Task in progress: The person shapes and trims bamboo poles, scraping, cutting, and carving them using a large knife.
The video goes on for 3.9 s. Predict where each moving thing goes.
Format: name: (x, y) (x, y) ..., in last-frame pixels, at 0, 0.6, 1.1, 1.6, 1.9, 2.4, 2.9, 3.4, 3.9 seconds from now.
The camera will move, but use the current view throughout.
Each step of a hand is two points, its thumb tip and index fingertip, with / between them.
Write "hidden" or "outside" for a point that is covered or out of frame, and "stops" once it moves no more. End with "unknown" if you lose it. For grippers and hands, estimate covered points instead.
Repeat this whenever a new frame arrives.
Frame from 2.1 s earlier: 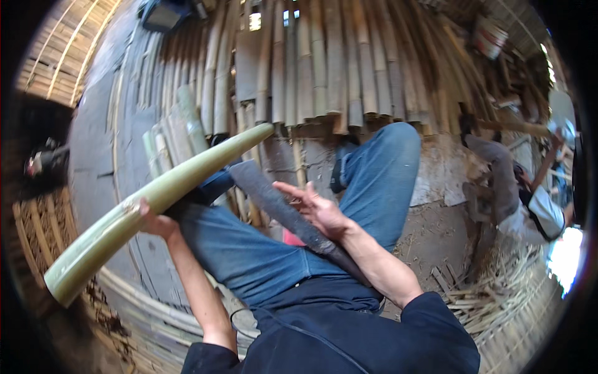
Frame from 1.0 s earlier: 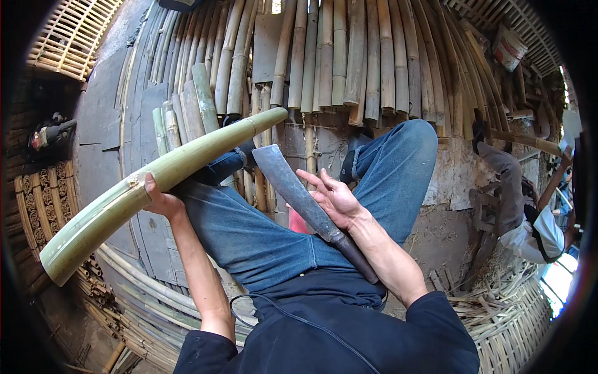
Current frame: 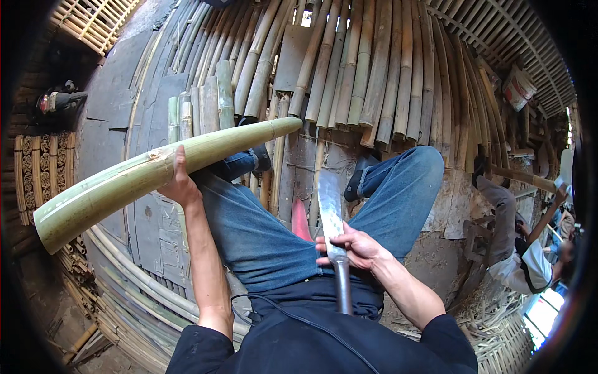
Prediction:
large broad-bladed knife: (335, 236) (334, 187) (281, 158) (278, 160) (292, 157) (294, 156) (298, 159) (292, 159) (288, 157)
thick green-yellow bamboo pole: (168, 165) (167, 175) (167, 176) (164, 177) (168, 169) (168, 172) (167, 168) stops
left hand: (179, 151)/(162, 150) (185, 159)/(164, 161) (179, 161)/(161, 163) (173, 165)/(156, 167) (170, 151)/(154, 159) (170, 156)/(153, 161) (165, 149)/(150, 161) (174, 161)/(148, 164) (172, 162)/(144, 170)
right hand: (333, 236)/(327, 222) (329, 197)/(328, 187) (288, 169)/(287, 161) (294, 174)/(291, 166) (296, 172)/(296, 166) (298, 167)/(299, 162) (297, 171)/(298, 166) (296, 172)/(295, 170) (293, 170)/(294, 168)

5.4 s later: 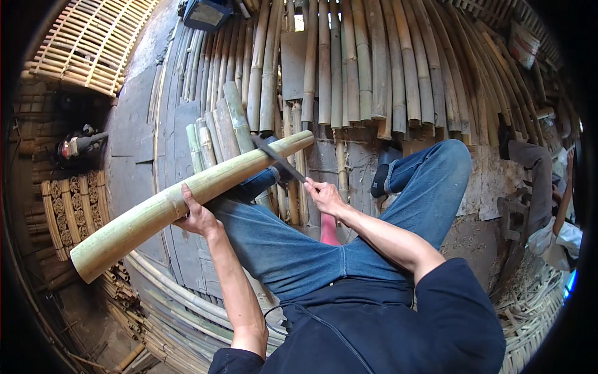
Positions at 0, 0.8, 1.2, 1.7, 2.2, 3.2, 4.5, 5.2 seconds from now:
large broad-bladed knife: (293, 172) (331, 168) (325, 171) (282, 177) (291, 170) (293, 169) (322, 161) (343, 165)
left hand: (185, 187)/(167, 202) (185, 195)/(173, 193) (195, 190)/(177, 192) (191, 193)/(176, 194) (191, 189)/(174, 194) (186, 182)/(177, 191) (184, 184)/(179, 186) (199, 180)/(188, 182)
right hand: (306, 183)/(307, 184) (331, 172)/(333, 177) (327, 181)/(327, 179) (301, 194)/(301, 185) (311, 186)/(311, 178) (308, 191)/(309, 179) (319, 179)/(322, 174) (345, 172)/(347, 173)

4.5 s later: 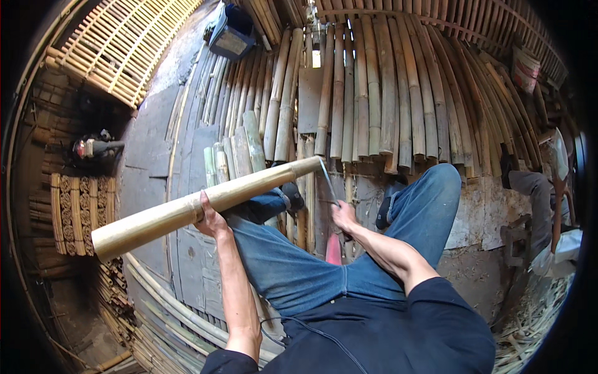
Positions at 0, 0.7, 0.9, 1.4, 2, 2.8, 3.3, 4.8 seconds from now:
large broad-bladed knife: (332, 190) (351, 195) (336, 193) (352, 198) (343, 193) (350, 209) (353, 207) (324, 184)
thick green-yellow bamboo pole: (204, 202) (202, 205) (200, 205) (167, 228) hidden hidden hidden hidden
left hand: (201, 195)/(196, 198) (216, 193)/(205, 195) (232, 189)/(215, 193) (155, 243)/(159, 242) (246, 240)/(253, 239) (256, 200)/(257, 201) (223, 160)/(220, 162) (303, 160)/(318, 167)
right hand: (328, 206)/(330, 202) (352, 202)/(355, 203) (347, 202)/(350, 202) (359, 209)/(363, 207) (355, 212)/(359, 208) (354, 224)/(359, 212) (358, 223)/(364, 217) (335, 242)/(335, 233)

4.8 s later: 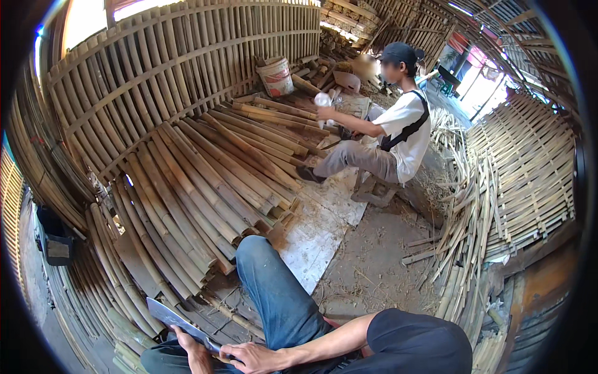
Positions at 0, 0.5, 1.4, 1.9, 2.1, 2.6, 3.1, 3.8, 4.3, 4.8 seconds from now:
large broad-bladed knife: (192, 331) (213, 353) (211, 309) (186, 311) (180, 328) (197, 354) (189, 352) (197, 345) (204, 248) (205, 244)
left hand: (169, 324)/(183, 319) (169, 328)/(187, 335) (171, 318)/(187, 311) (154, 325)/(171, 306) (144, 330)/(156, 301) (145, 342)/(155, 313) (145, 343)/(148, 314) (153, 332)/(164, 308) (189, 296)/(194, 298) (202, 278)/(199, 284)
right hand: (231, 362)/(226, 356) (223, 346)/(208, 312) (230, 338)/(235, 339) (240, 344)/(232, 329) (241, 342)/(231, 330) outside (233, 351)/(236, 347) (225, 361)/(228, 360) (221, 268)/(217, 261) (216, 260)/(221, 255)

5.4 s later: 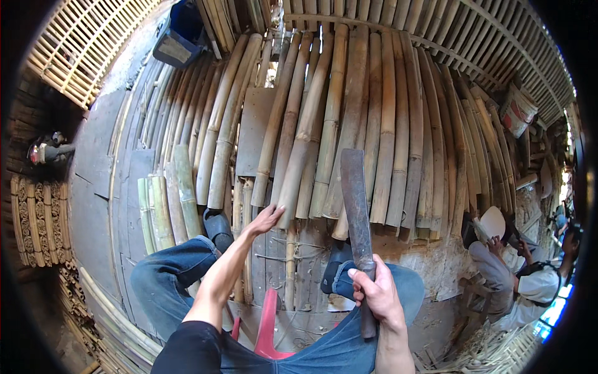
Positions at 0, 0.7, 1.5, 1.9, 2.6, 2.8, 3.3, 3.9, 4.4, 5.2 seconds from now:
large broad-bladed knife: (361, 238) (356, 257) (298, 280) (300, 279) (297, 287) (268, 301) outside (184, 367) (201, 372) outside
pale grey-brown bamboo pole: (305, 133) (169, 261) outside (157, 368) (143, 341) (140, 316) (136, 303) (133, 304) (139, 313) (139, 303)
left hand: (283, 208)/(279, 212) (123, 309)/(107, 279) unknown
right hand: (350, 271)/(358, 269) (348, 274)/(357, 275) (310, 302)/(319, 292) (315, 303)/(323, 295) (313, 311)/(315, 296) (286, 331)/(288, 306) outside outside outside outside

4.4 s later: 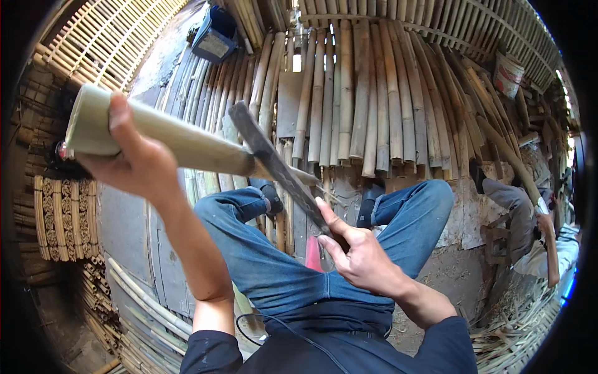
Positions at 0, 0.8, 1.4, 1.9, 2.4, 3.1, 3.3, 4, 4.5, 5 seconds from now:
large broad-bladed knife: (290, 182) (290, 151) (290, 170) (332, 178) (315, 171) (261, 209) (281, 204) (259, 201) (285, 190) (280, 195)
pale grey-brown bamboo pole: (234, 159) (232, 160) (229, 169) (221, 169) (222, 178) (221, 190) (221, 189) (218, 186) (230, 183) (232, 180)
left hand: (114, 98)/(92, 107) (109, 100)/(88, 115) (106, 112)/(88, 130) (94, 127)/(83, 140) (86, 172)/(90, 155) (82, 207)/(89, 185) (87, 201)/(93, 181) (87, 190)/(80, 185) (102, 175)/(89, 161) (98, 181)/(87, 157)
right hand: (331, 237)/(328, 194) (338, 233)/(341, 187) (334, 235)/(329, 185) (364, 238)/(363, 197) (324, 204)/(325, 204) (277, 241)/(282, 216) (284, 224)/(290, 207) (273, 229)/(277, 203) (289, 212)/(295, 192) (285, 216)/(290, 195)

